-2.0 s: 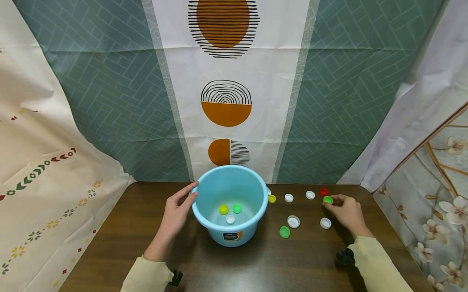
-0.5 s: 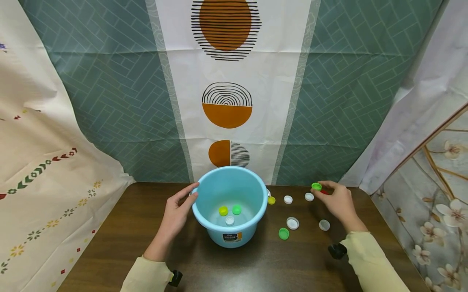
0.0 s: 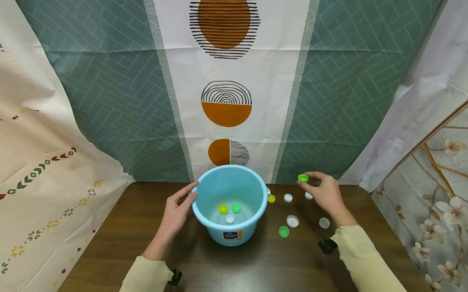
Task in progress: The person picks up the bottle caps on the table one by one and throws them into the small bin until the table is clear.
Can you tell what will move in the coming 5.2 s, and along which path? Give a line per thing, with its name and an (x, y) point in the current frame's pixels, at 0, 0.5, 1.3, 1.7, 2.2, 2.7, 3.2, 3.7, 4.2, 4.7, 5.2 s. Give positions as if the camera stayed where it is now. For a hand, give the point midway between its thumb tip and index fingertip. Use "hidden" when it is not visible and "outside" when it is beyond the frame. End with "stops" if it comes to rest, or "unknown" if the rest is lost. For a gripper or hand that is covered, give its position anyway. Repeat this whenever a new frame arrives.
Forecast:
lime green bottle cap: (303, 178) (284, 169) (261, 167) (249, 168) (236, 172) (228, 177) (224, 181) (224, 197) (244, 219) stops
right hand: (299, 178) (281, 169) (258, 167) (245, 169) (233, 173) (224, 179) (220, 182) (218, 182) (220, 181) (237, 172) (271, 167)

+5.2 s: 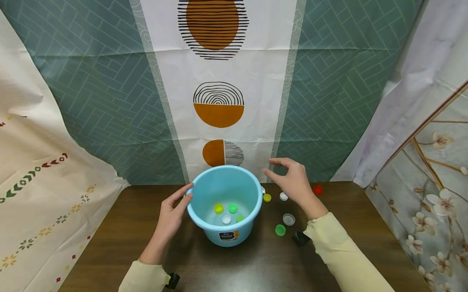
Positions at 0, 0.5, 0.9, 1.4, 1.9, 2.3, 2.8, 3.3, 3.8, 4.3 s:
white bottle cap: (320, 220) (320, 220) (320, 220) (320, 220) (320, 220) (320, 220) (320, 219) (319, 219) (318, 215) (316, 204)
right hand: (265, 166) (292, 172) (306, 182) (316, 197) (319, 211) (318, 218) (318, 221) (318, 220) (316, 217) (314, 205)

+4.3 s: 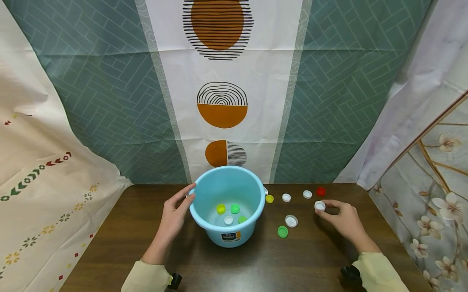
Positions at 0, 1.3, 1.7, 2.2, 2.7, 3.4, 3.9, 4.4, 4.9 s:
white bottle cap: (320, 206) (303, 185) (294, 178) (281, 171) (267, 167) (247, 168) (235, 172) (223, 177) (218, 181)
right hand: (317, 206) (301, 187) (291, 179) (278, 172) (264, 168) (244, 170) (231, 173) (219, 180) (215, 183)

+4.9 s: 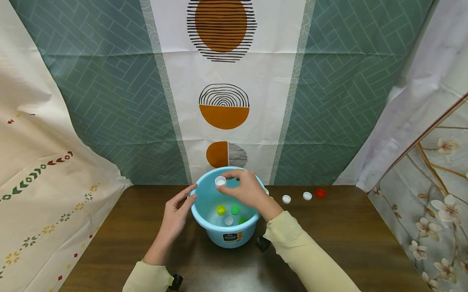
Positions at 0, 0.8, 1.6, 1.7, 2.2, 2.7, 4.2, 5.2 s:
right hand: (216, 184) (217, 181) (278, 162) (291, 162) (324, 175) (319, 187) (317, 198) (316, 192)

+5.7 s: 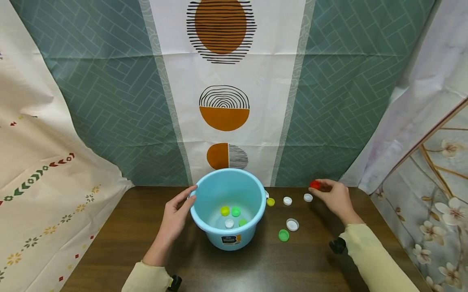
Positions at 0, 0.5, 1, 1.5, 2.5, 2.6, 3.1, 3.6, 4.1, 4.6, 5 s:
red bottle cap: (315, 185) (297, 179) (281, 172) (267, 169) (236, 176) (233, 177) (220, 185) (218, 192) (216, 208) (214, 226) (214, 226)
right hand: (311, 185) (293, 180) (276, 173) (262, 170) (231, 177) (229, 178) (214, 187) (213, 189) (213, 189) (236, 175) (271, 162)

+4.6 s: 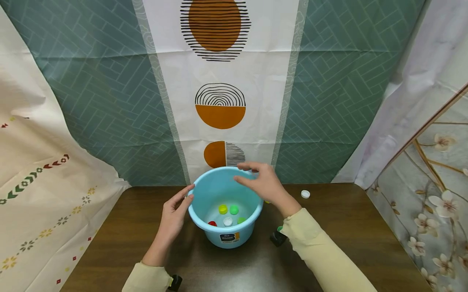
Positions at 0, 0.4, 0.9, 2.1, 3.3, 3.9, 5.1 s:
white bottle cap: (305, 194) (305, 194) (305, 194) (304, 193) (304, 195) (306, 189) (296, 178)
right hand: (234, 173) (268, 160) (299, 170) (302, 193) (302, 196) (304, 190) (293, 178)

